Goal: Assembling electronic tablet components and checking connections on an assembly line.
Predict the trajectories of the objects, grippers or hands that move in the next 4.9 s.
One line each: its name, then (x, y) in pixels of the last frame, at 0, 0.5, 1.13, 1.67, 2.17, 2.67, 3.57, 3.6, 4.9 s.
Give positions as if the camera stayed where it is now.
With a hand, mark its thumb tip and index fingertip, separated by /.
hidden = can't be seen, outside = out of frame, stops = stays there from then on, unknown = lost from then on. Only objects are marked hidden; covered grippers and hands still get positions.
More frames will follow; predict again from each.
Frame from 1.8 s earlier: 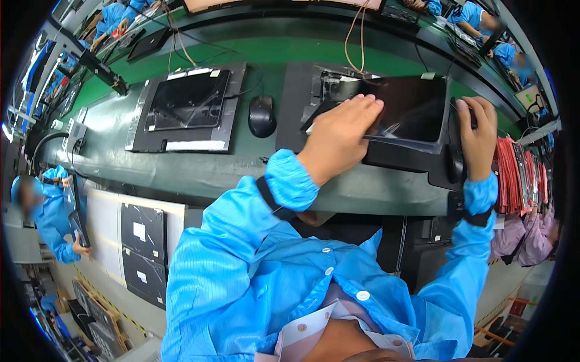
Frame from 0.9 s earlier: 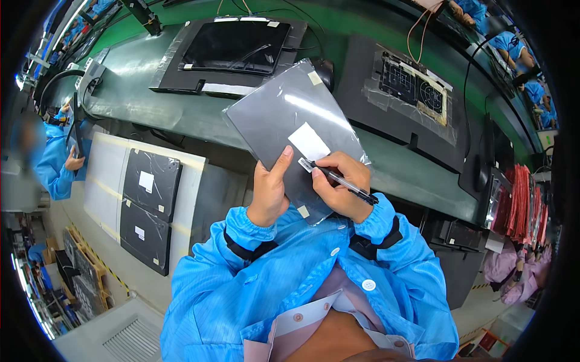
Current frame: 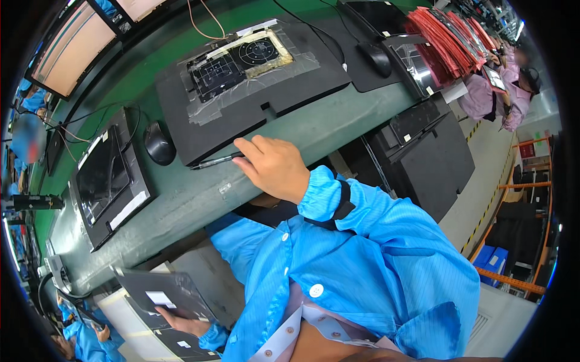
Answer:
grey tablet in plastic film: (165, 295) (189, 322) (179, 315) (160, 317) outside (174, 300) (152, 305) stops
grey tablet in plastic film: (417, 65) (417, 65) (417, 65) (417, 65) (417, 65) (417, 65) (417, 65) (417, 65) (237, 152)
black pen: (220, 160) (230, 173) stops
black notched foam sheet: (433, 167) (427, 170) (466, 156) (133, 261) (184, 308) (190, 345) stops
left hand: (157, 309)/(157, 296) (190, 336)/(188, 332) (172, 327)/(170, 320) (162, 330)/(159, 322) outside (172, 317)/(167, 320) (200, 182)/(200, 179) (200, 181)/(200, 179) (221, 183)/(235, 162)
right hand: (241, 165)/(244, 149) (452, 158)/(471, 165) (476, 168)/(481, 152) (205, 123)/(207, 104) (187, 296)/(194, 292) (219, 268)/(216, 253) (366, 69)/(377, 50) (364, 67)/(374, 49) (337, 103)/(328, 88)

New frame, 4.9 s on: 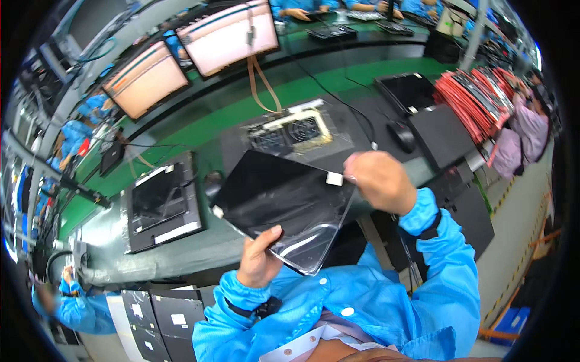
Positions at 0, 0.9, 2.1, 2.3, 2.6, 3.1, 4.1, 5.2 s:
grey tablet in plastic film: (159, 197) (159, 197) (159, 197) (159, 197) (159, 197) (159, 197) (147, 202) (207, 256)
grey tablet in plastic film: (283, 208) (212, 213) (268, 150) (311, 141) (306, 143) (301, 142) (299, 137) (299, 137)
black pen: (274, 223) (274, 223) (274, 223) (274, 223) (274, 223) (274, 223) (274, 223) (273, 261)
black cable with white plug: (361, 118) (293, 184) (344, 128) (361, 107) stops
left hand: (266, 228)/(279, 215) (213, 234)/(221, 223) (295, 178)/(299, 180) (284, 188)/(272, 178) (283, 187)/(254, 148) (284, 181)/(259, 149) (161, 218)/(150, 200) (214, 272)/(213, 259)
right hand: (366, 178)/(358, 165) (275, 205)/(272, 193) (328, 154)/(317, 150) (356, 131)/(347, 131) (345, 134)/(339, 136) (347, 159)/(345, 131) (186, 197)/(184, 175) (248, 264)/(242, 259)

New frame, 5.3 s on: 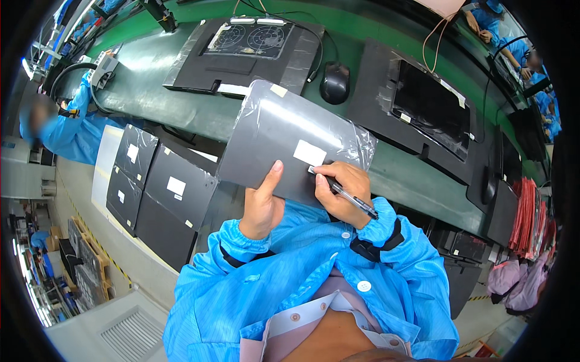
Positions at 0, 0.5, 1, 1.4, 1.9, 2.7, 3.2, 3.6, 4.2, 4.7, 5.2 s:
grey tablet in plastic film: (295, 145) (165, 224) (161, 239) (158, 236) (153, 229) stops
grey tablet in plastic film: (510, 163) (510, 163) (510, 163) (510, 163) (528, 156) (207, 160) (201, 156) (203, 139) (202, 127) (222, 102) (248, 41)
black pen: (345, 194) (375, 146) (370, 141) stops
black cable with black plug: (320, 60) (320, 60) (320, 60) (320, 60) (320, 60) (320, 60) (320, 60) (309, 74) (276, 118) (296, 99) (335, 50)
left hand: (275, 163)/(280, 147) (144, 226)/(149, 217) (145, 239)/(138, 245) (231, 159)/(232, 150) (342, 219)/(349, 209) (209, 194)/(210, 166) (198, 187)/(203, 164) (198, 169)/(211, 147) (202, 157)/(210, 132) (227, 114)/(244, 107) (257, 49)/(268, 50)
right hand: (321, 179)/(320, 172) (384, 153)/(394, 143) (403, 161)/(413, 154) (503, 174)/(511, 175) (524, 170)/(525, 171) (335, 87)/(345, 66) (324, 84)/(326, 69) (318, 85)/(320, 72) (278, 130)/(272, 112) (297, 111)/(294, 92) (295, 78)/(287, 59)

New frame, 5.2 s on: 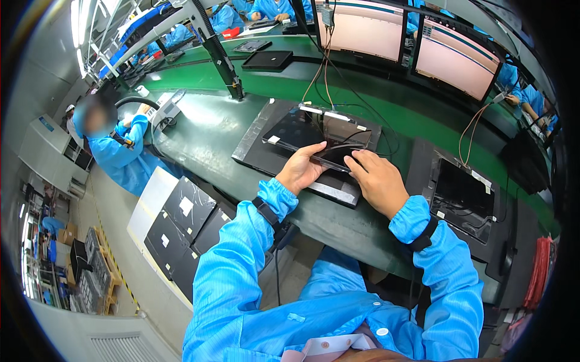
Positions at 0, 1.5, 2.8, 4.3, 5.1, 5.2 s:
grey tablet in plastic film: (210, 232) (210, 232) (210, 233) hidden (186, 212) (186, 212)
black notched foam sheet: (523, 253) (523, 253) hidden (532, 271) (265, 302) (244, 287)
left hand: (323, 143)/(332, 144) (303, 165)/(281, 131) (241, 255)/(227, 235) (383, 261)/(385, 259) (256, 321)/(291, 293) (253, 306)/(279, 288)
right hand: (355, 177)/(350, 159) (350, 178)/(351, 164) (368, 294)/(367, 280) unknown

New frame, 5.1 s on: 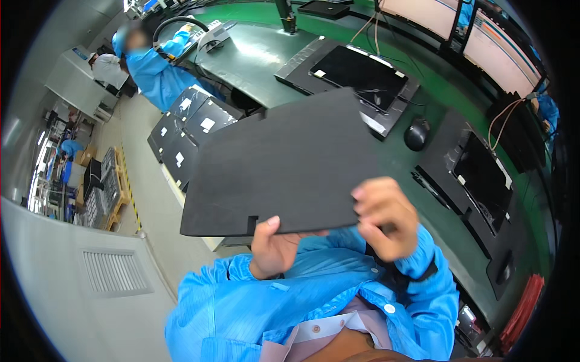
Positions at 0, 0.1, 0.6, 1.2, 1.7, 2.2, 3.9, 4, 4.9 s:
black notched foam sheet: (281, 172) (258, 171) (241, 172) (281, 158) stops
left hand: (257, 226)/(301, 205) (257, 215)/(289, 205) (256, 181)/(275, 190) (365, 206)/(367, 204) (425, 183)/(423, 182) (423, 188)/(421, 187) (421, 186)/(419, 185) stops
right hand: (359, 231)/(365, 223) (330, 214)/(332, 195) (369, 251)/(372, 237) (469, 247)/(470, 247) (470, 255)/(471, 257) stops

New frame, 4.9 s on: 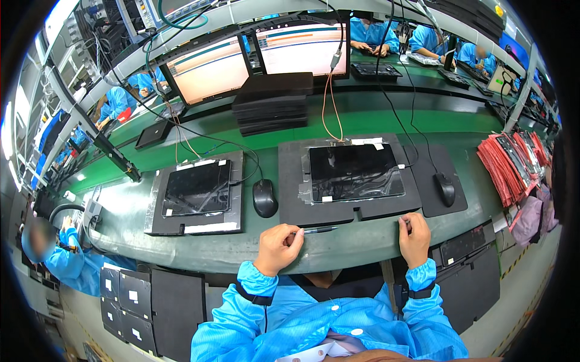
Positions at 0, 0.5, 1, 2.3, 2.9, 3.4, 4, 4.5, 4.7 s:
grey tablet in plastic film: (356, 172) (356, 172) (356, 172) (234, 226) (245, 257) (269, 235) (269, 238) (196, 297) (180, 301)
black pen: (316, 230) (316, 230) hidden hidden (306, 233) (320, 277) (313, 277) (316, 236) (310, 240)
black cable with white plug: (416, 152) (416, 152) (410, 149) (402, 175) (402, 175) (402, 175) (402, 175) hidden hidden
left hand: (300, 230)/(298, 233) (301, 230)/(298, 232) (246, 204)/(245, 206) (222, 254)/(220, 234) (228, 275)/(233, 258) (265, 258)/(268, 242) (268, 262)/(274, 248) (183, 311)/(184, 299) (172, 310)/(173, 302)
right hand: (402, 221)/(405, 220) (401, 222)/(404, 220) (410, 167)/(408, 155) (346, 234)/(342, 223) (328, 235)/(333, 231) (302, 265)/(298, 255) (296, 271)/(294, 262) (342, 233)/(343, 222) (339, 244)/(339, 237)

